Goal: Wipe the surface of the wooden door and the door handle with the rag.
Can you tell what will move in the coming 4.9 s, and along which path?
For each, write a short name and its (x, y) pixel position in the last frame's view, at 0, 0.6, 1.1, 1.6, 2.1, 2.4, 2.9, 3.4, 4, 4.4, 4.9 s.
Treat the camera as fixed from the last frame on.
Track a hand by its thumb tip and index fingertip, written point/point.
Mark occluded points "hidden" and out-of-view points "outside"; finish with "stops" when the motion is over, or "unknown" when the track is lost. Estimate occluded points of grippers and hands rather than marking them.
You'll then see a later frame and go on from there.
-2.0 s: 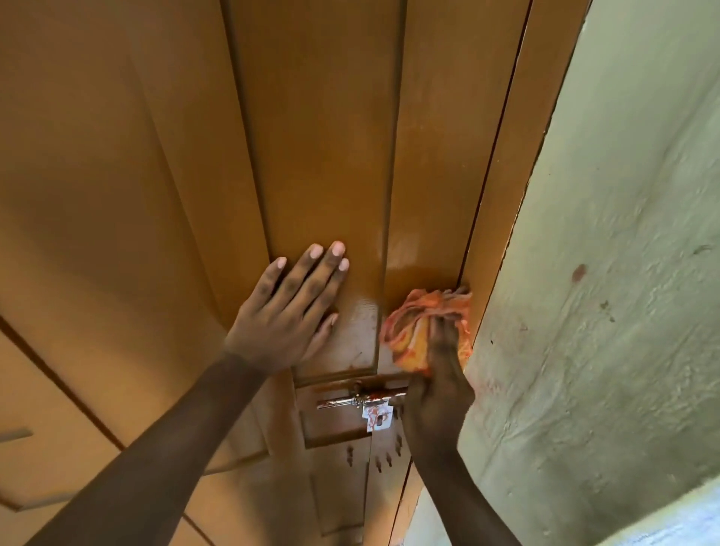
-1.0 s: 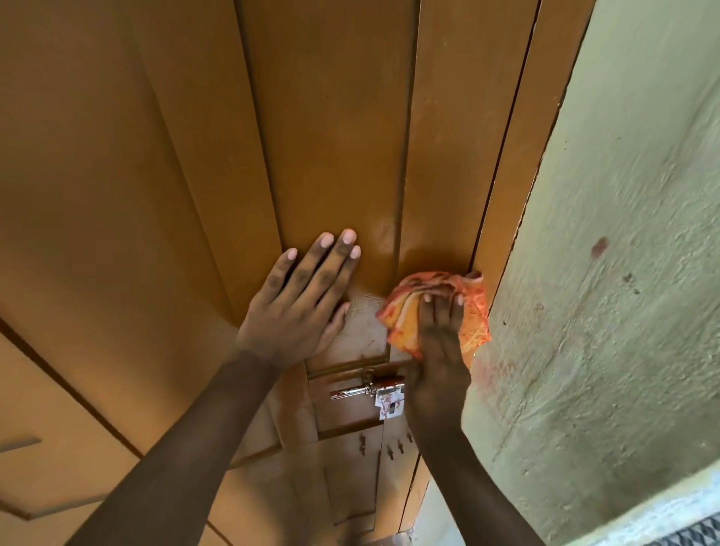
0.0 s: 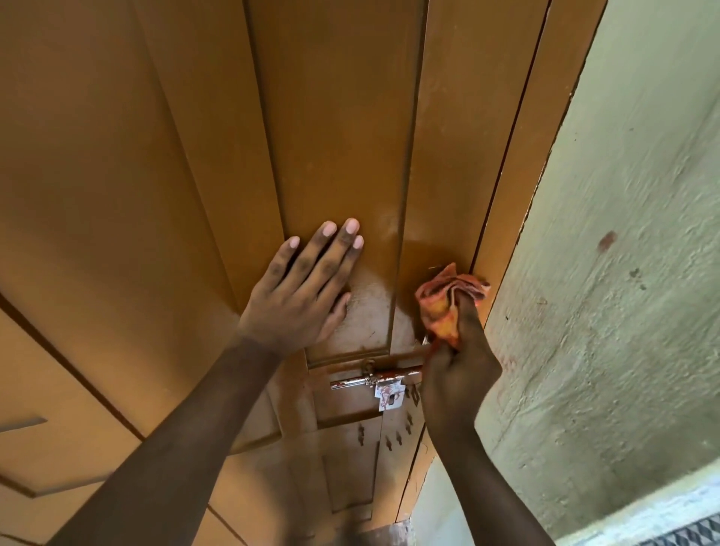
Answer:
orange rag: (449, 301) (433, 293) (435, 310) (444, 340) (432, 354) (442, 336) (491, 307) (446, 304) (428, 305) (449, 332) (440, 333)
right hand: (449, 332)/(464, 297) (417, 323)/(443, 284) (425, 344)/(457, 310) (453, 325)/(437, 330) (439, 342)/(443, 336) (456, 317)/(461, 325) (486, 311)/(475, 307) (444, 335)/(460, 297) (425, 341)/(431, 300) (454, 343)/(453, 326) (442, 334)/(436, 333)

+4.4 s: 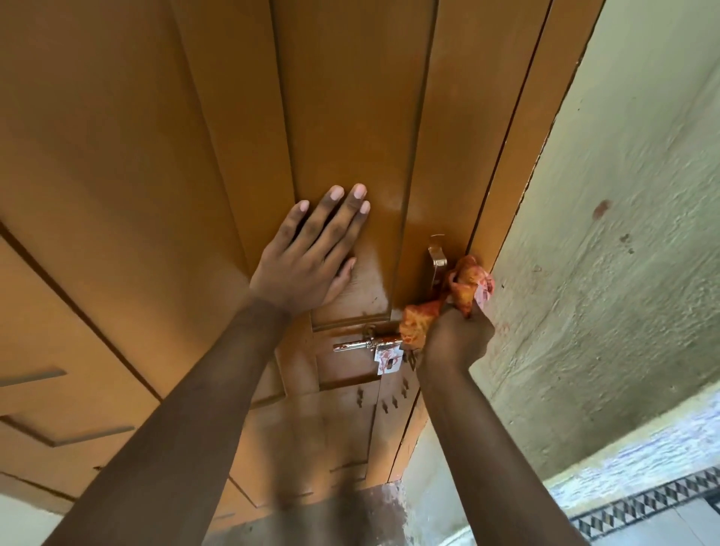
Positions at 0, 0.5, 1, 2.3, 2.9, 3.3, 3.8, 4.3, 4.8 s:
orange rag: (448, 298) (439, 298) (439, 289) (436, 327) (348, 341) (342, 352) (324, 358) (322, 387) (349, 344)
left hand: (352, 252)/(360, 198) (353, 256)/(363, 203) (336, 266)/(357, 216) (326, 317)/(341, 272) (294, 329)/(299, 288) (295, 331)/(299, 289) (296, 334)/(300, 292) (293, 331)/(299, 291) (292, 328)/(299, 290)
right hand: (452, 308)/(452, 293) (442, 299)/(436, 298) (446, 284)/(449, 287) (458, 356)/(434, 328) (326, 372)/(344, 328) (331, 395)/(336, 347) (318, 395)/(321, 352) (341, 403)/(335, 361) (336, 387)/(347, 341)

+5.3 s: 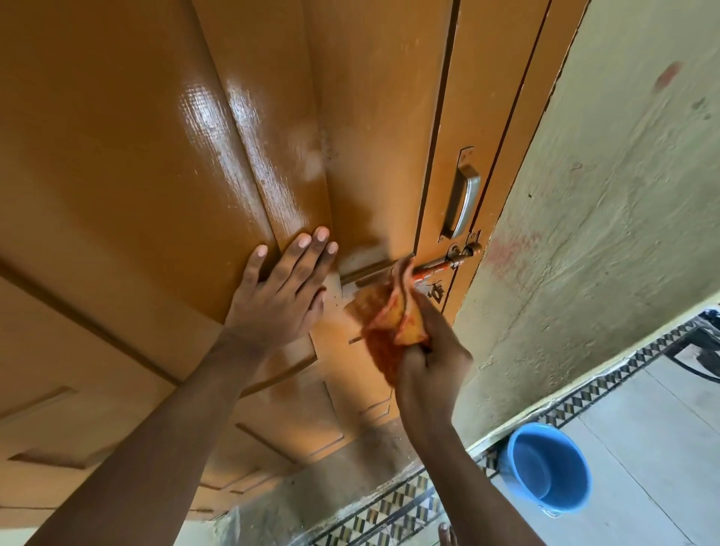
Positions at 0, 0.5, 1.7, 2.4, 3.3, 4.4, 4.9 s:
orange rag: (391, 319) (388, 288) (383, 283) (383, 295) (450, 330) (388, 317) (399, 311)
left hand: (322, 286)/(326, 241) (324, 287)/(328, 244) (322, 288)/(328, 244) (321, 285)/(325, 242) (365, 301)/(364, 281) (377, 301)/(387, 291) (370, 295)/(388, 288)
right hand: (413, 342)/(407, 291) (382, 335)/(385, 290) (377, 324)/(374, 282) (388, 327)/(388, 290) (468, 339)/(454, 315) (390, 315)/(386, 305) (410, 317)/(402, 308)

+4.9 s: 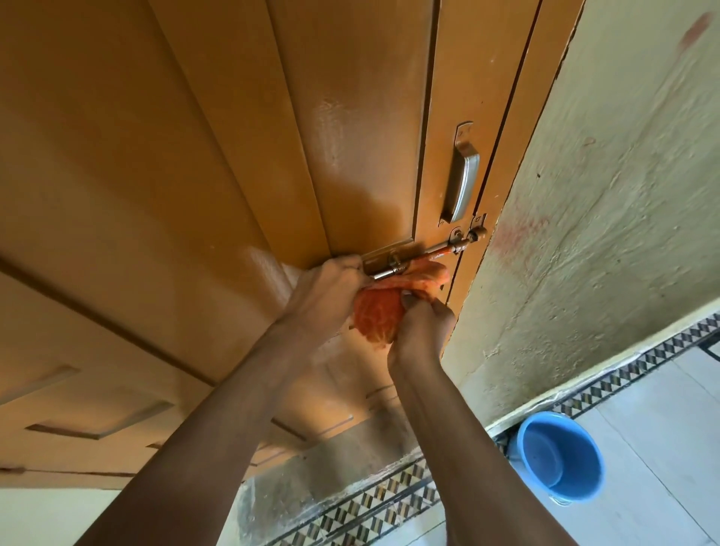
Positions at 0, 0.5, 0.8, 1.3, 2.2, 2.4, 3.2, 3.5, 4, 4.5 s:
orange rag: (394, 298) (466, 274) (417, 260) (428, 260) (426, 258) (411, 269) (415, 263) (427, 256) (414, 264) (422, 282)
left hand: (362, 282)/(383, 274) (367, 297)/(375, 282) (362, 299)/(370, 292) (365, 297)/(372, 283) (364, 283)/(367, 278) (356, 289)/(362, 292) (364, 287)/(365, 288) (363, 290)/(368, 279) (363, 289)/(368, 287) (365, 282)/(369, 278)
right hand: (405, 305)/(396, 295) (471, 282)/(463, 268) (404, 300)/(406, 255) (436, 300)/(423, 267) (433, 300)/(427, 257) (411, 311)/(384, 268) (410, 306)/(392, 265) (434, 280)/(433, 252) (409, 304)/(408, 264) (419, 309)/(410, 292)

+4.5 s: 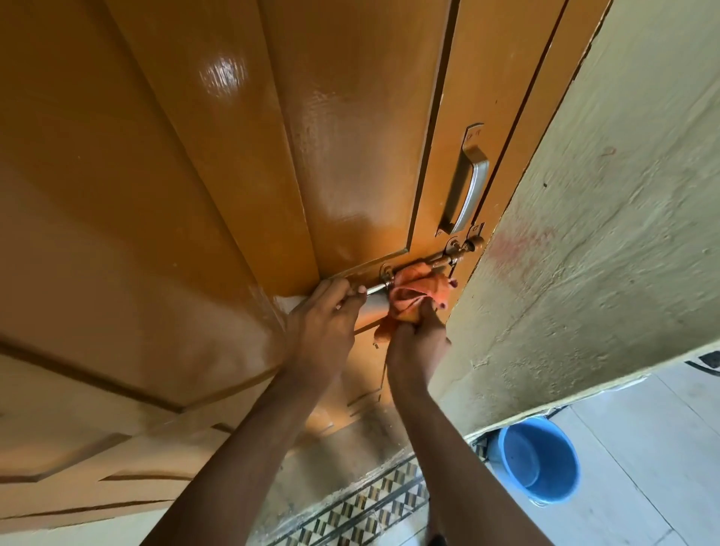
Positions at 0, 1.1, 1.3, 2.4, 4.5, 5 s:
orange rag: (416, 295) (414, 292) (415, 293) (431, 312) (415, 293) (429, 275)
right hand: (413, 325)/(402, 306) (411, 299)/(406, 297) (411, 312)/(404, 303) (428, 329)/(431, 314) (394, 320)/(390, 299) unknown

